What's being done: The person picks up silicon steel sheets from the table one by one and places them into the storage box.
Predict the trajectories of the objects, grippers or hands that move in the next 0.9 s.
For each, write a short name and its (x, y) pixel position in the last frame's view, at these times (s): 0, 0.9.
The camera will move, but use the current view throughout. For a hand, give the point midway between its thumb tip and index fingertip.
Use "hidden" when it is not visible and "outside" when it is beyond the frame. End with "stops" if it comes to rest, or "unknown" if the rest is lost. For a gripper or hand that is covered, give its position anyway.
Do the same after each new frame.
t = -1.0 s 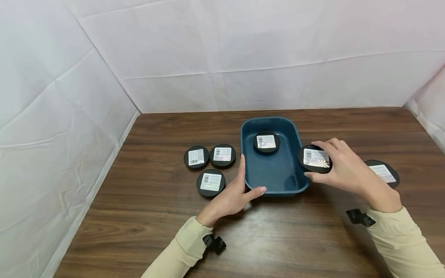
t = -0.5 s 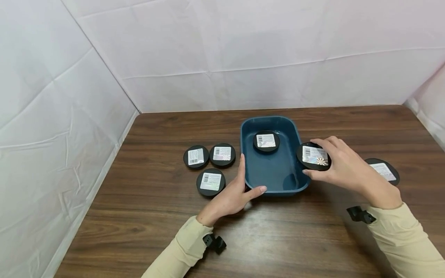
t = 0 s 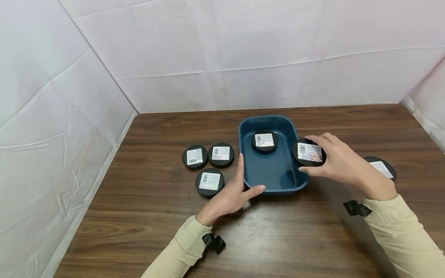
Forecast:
black round disc with white label: (309, 153) (298, 147)
right hand: (302, 153) (291, 147)

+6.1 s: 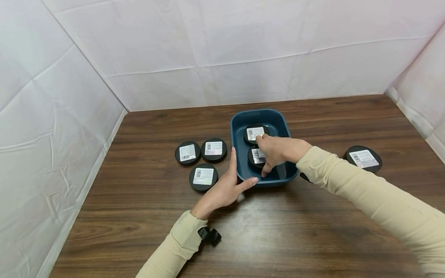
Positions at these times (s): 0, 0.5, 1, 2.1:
right hand: (259, 157) (259, 156) (260, 159) (258, 142)

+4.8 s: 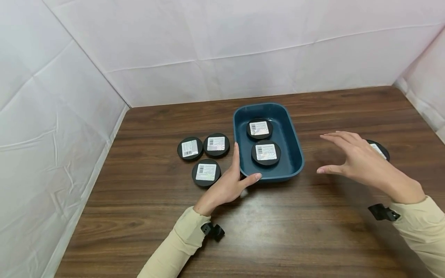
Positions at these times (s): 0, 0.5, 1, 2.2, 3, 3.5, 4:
right hand: (317, 154) (323, 157) (329, 159) (337, 159) (339, 157) (345, 157) (352, 153)

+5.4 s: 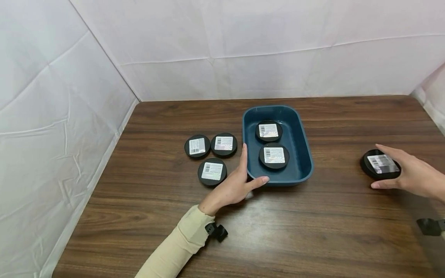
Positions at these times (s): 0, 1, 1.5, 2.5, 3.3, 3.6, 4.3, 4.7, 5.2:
black round disc with white label: (380, 164) (380, 164) (379, 164) (373, 161) (369, 162) (369, 163) (363, 161) (360, 160) (358, 157)
right hand: (370, 162) (370, 162) (369, 160) (366, 159) (360, 161) (360, 162) (354, 160) (351, 158) (348, 157)

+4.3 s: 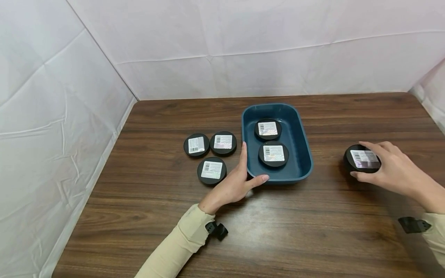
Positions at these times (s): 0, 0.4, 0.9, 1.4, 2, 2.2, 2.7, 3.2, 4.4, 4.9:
black round disc with white label: (363, 159) (360, 158) (358, 155) (348, 152) (343, 150) (342, 149) (336, 147) (332, 143) (320, 136) (315, 135)
right hand: (353, 157) (350, 156) (347, 154) (339, 151) (334, 149) (333, 148) (328, 146) (324, 143) (312, 137) (307, 136)

